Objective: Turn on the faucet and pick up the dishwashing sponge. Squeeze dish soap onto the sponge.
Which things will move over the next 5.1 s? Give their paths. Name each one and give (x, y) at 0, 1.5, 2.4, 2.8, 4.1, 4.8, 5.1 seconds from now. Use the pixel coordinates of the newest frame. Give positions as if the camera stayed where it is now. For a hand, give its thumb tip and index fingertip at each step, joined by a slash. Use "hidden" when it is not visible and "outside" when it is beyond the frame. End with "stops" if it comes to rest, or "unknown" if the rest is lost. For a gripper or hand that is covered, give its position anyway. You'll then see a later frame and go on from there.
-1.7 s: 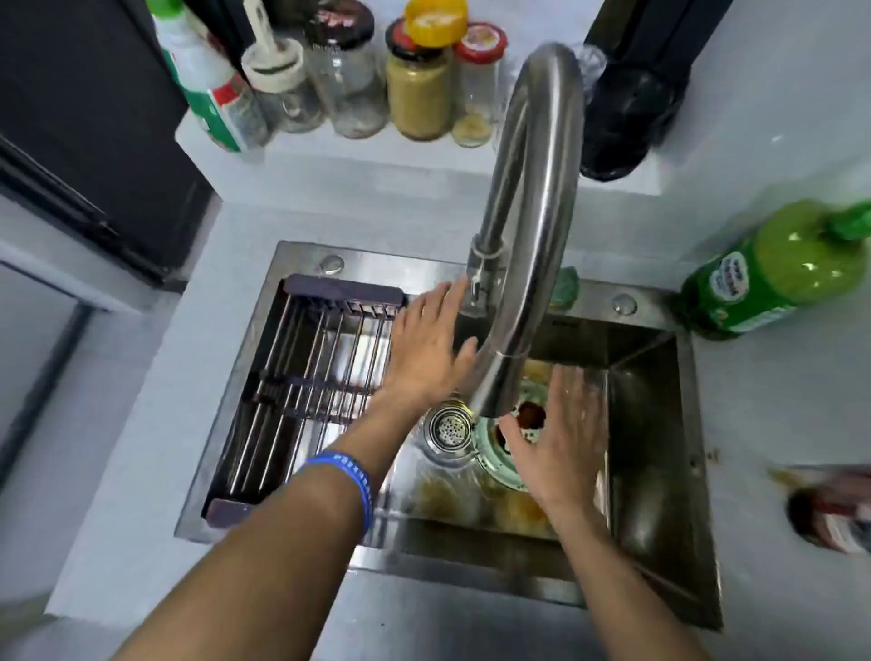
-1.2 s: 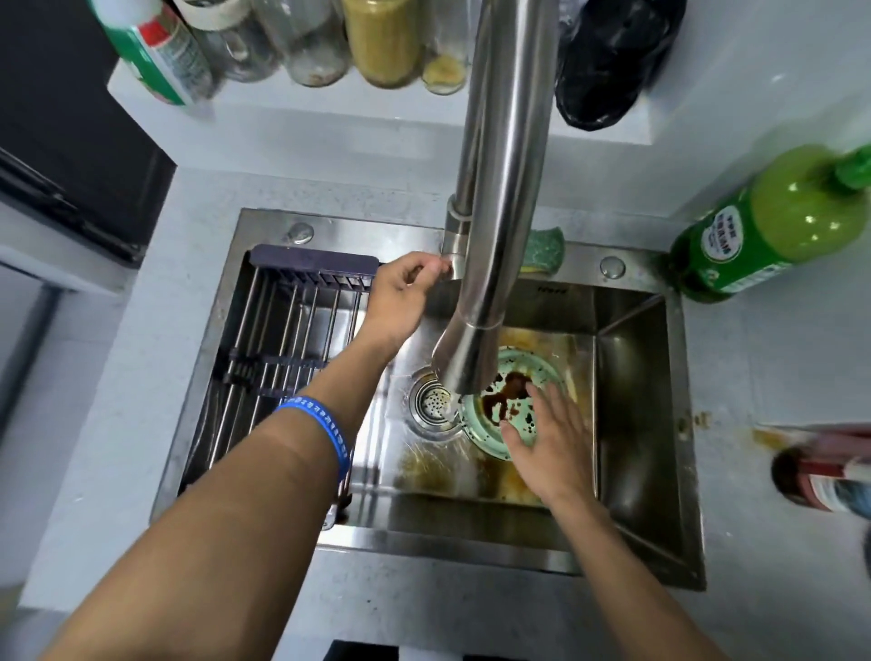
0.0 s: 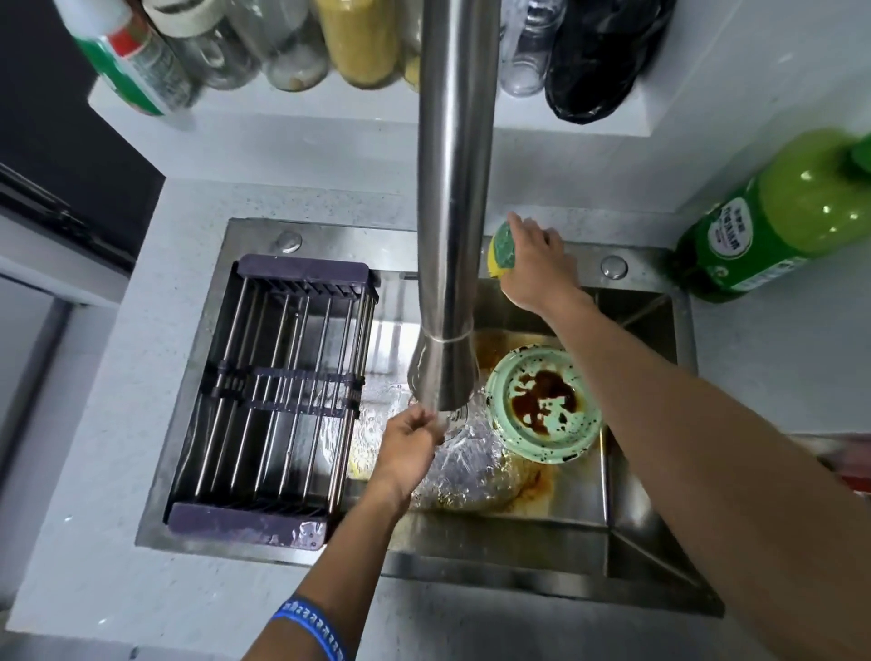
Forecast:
yellow and green sponge: (502, 251) (512, 404) outside outside outside (626, 332) (540, 386)
left hand: (444, 420)/(450, 417) (498, 386)/(481, 388) (858, 73)/outside (870, 89)/outside (840, 87)/(849, 102) unknown
right hand: (510, 282)/(515, 224) (576, 390)/(576, 383) outside outside outside (516, 371)/(511, 366) (538, 403)/(558, 370)

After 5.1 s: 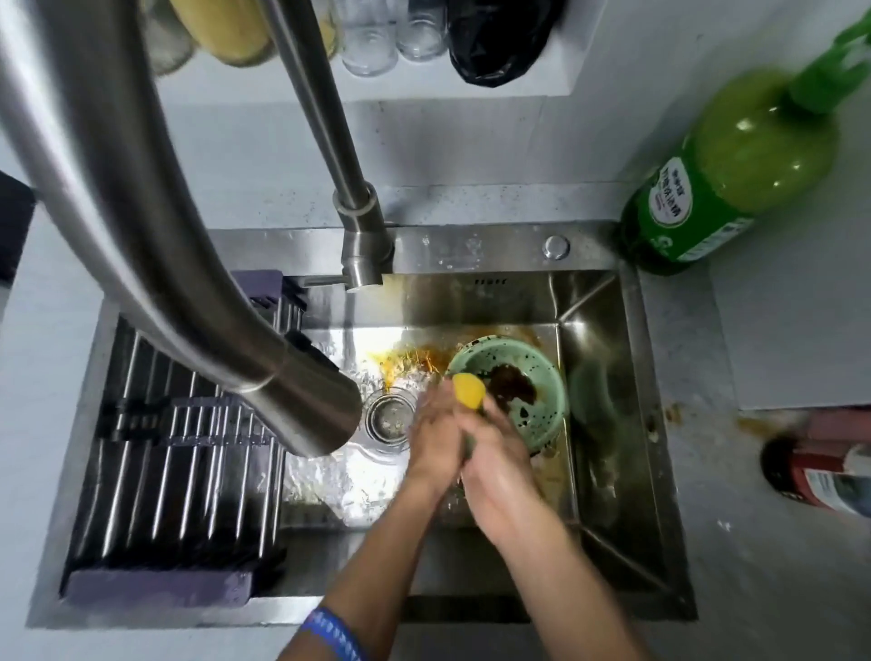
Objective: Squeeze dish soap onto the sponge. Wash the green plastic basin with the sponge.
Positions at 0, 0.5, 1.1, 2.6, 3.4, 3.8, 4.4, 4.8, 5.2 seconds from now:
yellow and green sponge: (468, 395) (499, 400) (544, 426) (483, 385) (502, 388) (475, 380) (511, 360) (477, 361) (476, 357)
green plastic basin: (510, 393) (506, 390) (500, 394) (469, 409) (476, 408) (496, 424) (477, 401) (464, 386) (485, 424)
left hand: (456, 382)/(456, 370) (471, 418)/(459, 409) (481, 406)/(454, 389) (446, 380)/(478, 383) (425, 380)/(445, 384) (428, 389)/(445, 389) (468, 378)/(491, 384) (464, 386)/(486, 385) (473, 402)/(491, 394)
right hand: (487, 405)/(505, 366) (494, 392)/(494, 393) (540, 421)/(543, 407) (478, 405)/(470, 366) (487, 403)/(488, 405) (477, 408)/(472, 405) (495, 383)/(500, 343) (476, 380)/(468, 346) (472, 382)/(465, 358)

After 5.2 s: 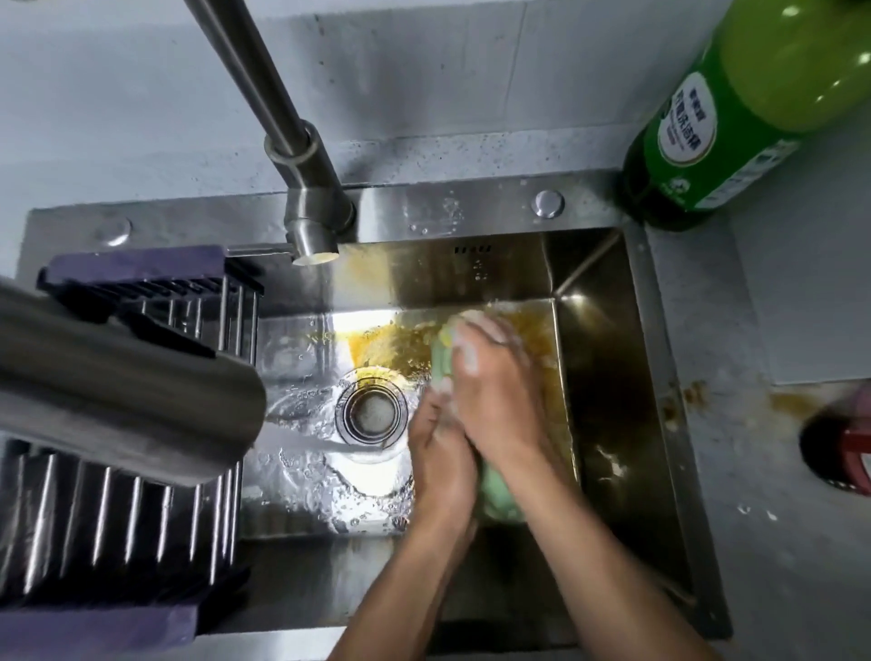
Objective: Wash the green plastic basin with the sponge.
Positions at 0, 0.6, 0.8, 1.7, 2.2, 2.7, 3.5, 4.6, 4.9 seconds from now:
yellow and green sponge: (455, 335) (554, 369) (568, 380) (469, 356) (466, 366) (446, 371) (534, 383) (553, 457) (520, 370)
green plastic basin: (470, 416) (462, 392) (470, 386) (482, 407) (491, 407) (451, 365) (464, 420) (466, 388) (466, 414)
left hand: (454, 391)/(474, 380) (375, 382)/(401, 375) (376, 367)/(404, 365) (386, 362)/(415, 367) (412, 369)/(438, 375) (430, 369)/(459, 389) (393, 395)/(425, 392) (431, 408)/(384, 380) (444, 386)/(435, 385)
right hand: (449, 365)/(443, 338) (541, 397)/(561, 363) (550, 395)/(566, 368) (470, 403)/(461, 373) (459, 371)/(456, 374) (439, 342)/(443, 351) (528, 364)/(532, 348) (539, 387)/(536, 381) (505, 371)/(512, 352)

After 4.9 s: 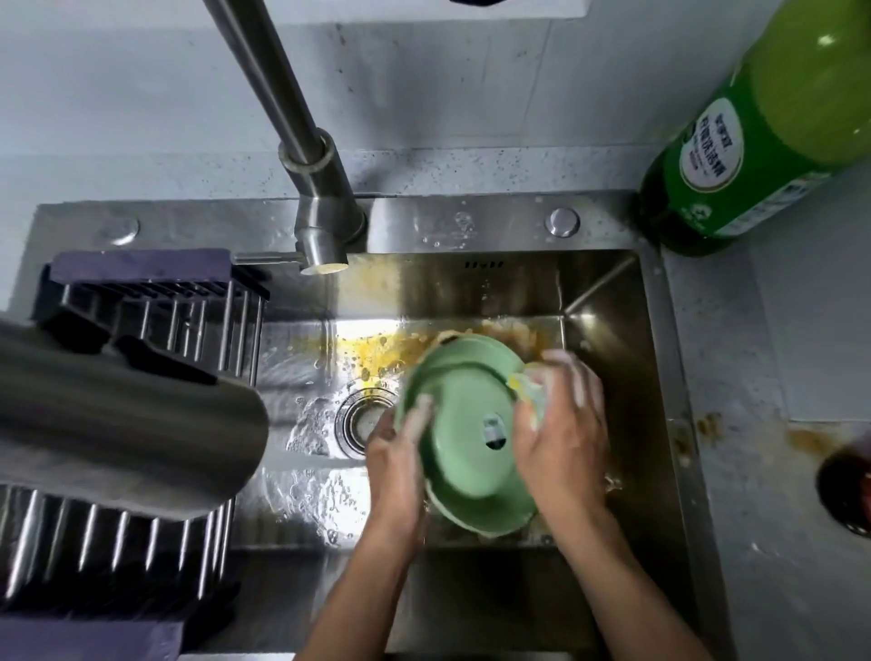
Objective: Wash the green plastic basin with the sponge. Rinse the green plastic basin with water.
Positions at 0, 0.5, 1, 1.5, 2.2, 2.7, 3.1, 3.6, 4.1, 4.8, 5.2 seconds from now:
yellow and green sponge: (528, 391) (444, 391) (513, 427) (466, 358) (538, 358) (504, 356) stops
green plastic basin: (471, 433) (491, 443) (467, 403) (499, 426) (451, 437) (351, 439) (296, 446) (316, 461) (387, 427) (431, 426) (421, 451)
curved steel faucet spout: (125, 425) (125, 425) (125, 425) (125, 425) (125, 425) (125, 425) (125, 425) (57, 290) (488, 202) (416, 271) (416, 271)
left hand: (449, 404)/(440, 401) (454, 425)/(452, 403) (432, 396)/(423, 386) (447, 404)/(450, 394) (392, 438)/(401, 424) (384, 487)/(357, 451) (350, 529)/(337, 483) (348, 537)/(324, 542) (402, 504)/(414, 435) (429, 433)/(402, 384) (375, 444)/(337, 405)
right hand: (513, 391)/(521, 371) (465, 382)/(458, 372) (498, 451)/(501, 445) (485, 376)/(466, 350) (535, 382)/(535, 367) (362, 411)/(390, 375) (302, 408)/(359, 375) (102, 467)/(197, 366) (377, 434)/(408, 372) (457, 425)/(493, 362) (446, 433)/(464, 380)

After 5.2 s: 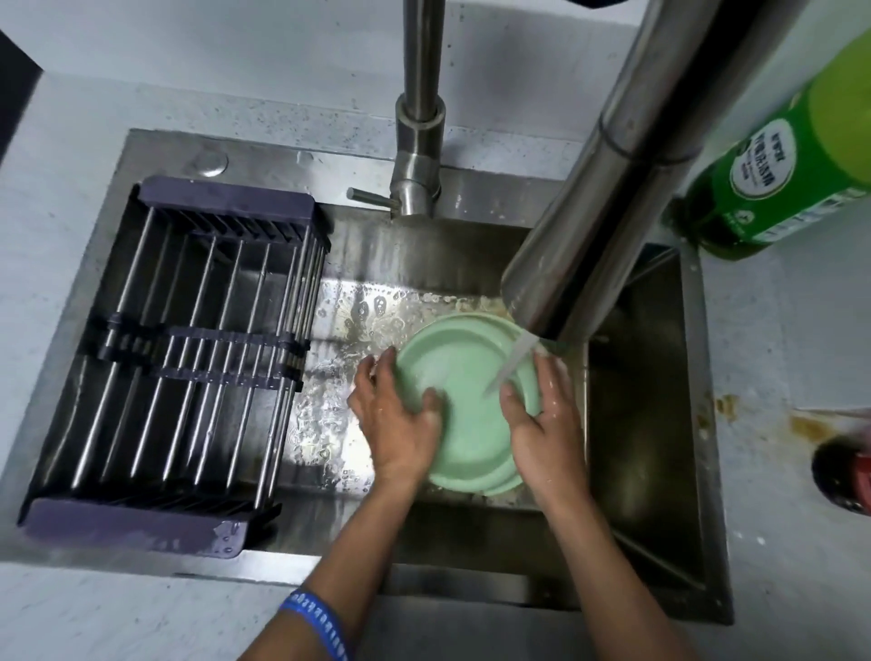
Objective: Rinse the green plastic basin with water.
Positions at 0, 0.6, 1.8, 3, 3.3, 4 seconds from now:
green plastic basin: (470, 402) (456, 424) (452, 369) (464, 409) (465, 433) (456, 387)
left hand: (424, 393)/(390, 355) (403, 423)/(414, 427) (404, 371)/(407, 359) (482, 363)/(482, 340) (518, 368)/(505, 388) (391, 369)/(380, 356)
right hand: (498, 385)/(519, 340) (458, 345)/(467, 349) (509, 367)/(516, 337) (529, 392)/(508, 376) (542, 405)/(509, 394) (534, 360)/(495, 352)

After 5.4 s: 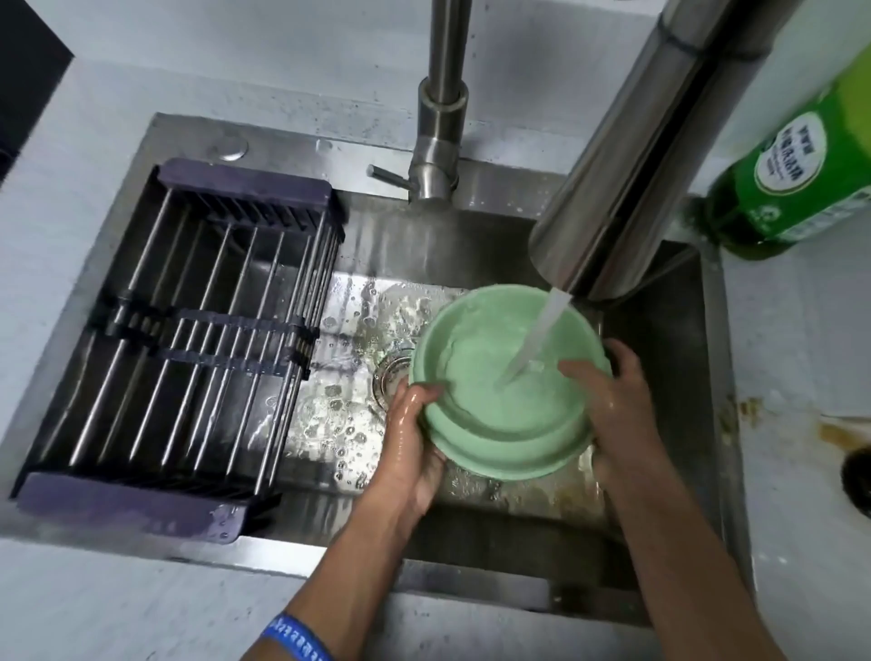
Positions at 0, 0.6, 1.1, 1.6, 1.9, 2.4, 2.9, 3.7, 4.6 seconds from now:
green plastic basin: (509, 380) (521, 423) (420, 359) (519, 341) (469, 335) (546, 406) (512, 431) (416, 364) (567, 364)
left hand: (449, 388)/(455, 375) (545, 359)/(546, 331) (416, 380)/(394, 358) (474, 371)/(468, 370) (423, 363)/(385, 318) (495, 361)/(476, 329) (551, 371)/(549, 334) (430, 389)/(374, 365) (491, 367)/(500, 381)
right hand: (556, 365)/(593, 328) (568, 414)/(608, 357) (466, 333)/(481, 325) (542, 362)/(595, 342) (498, 382)/(539, 354) (590, 414)/(628, 368) (554, 430)/(581, 381) (456, 316)/(472, 300) (549, 473)/(532, 435)

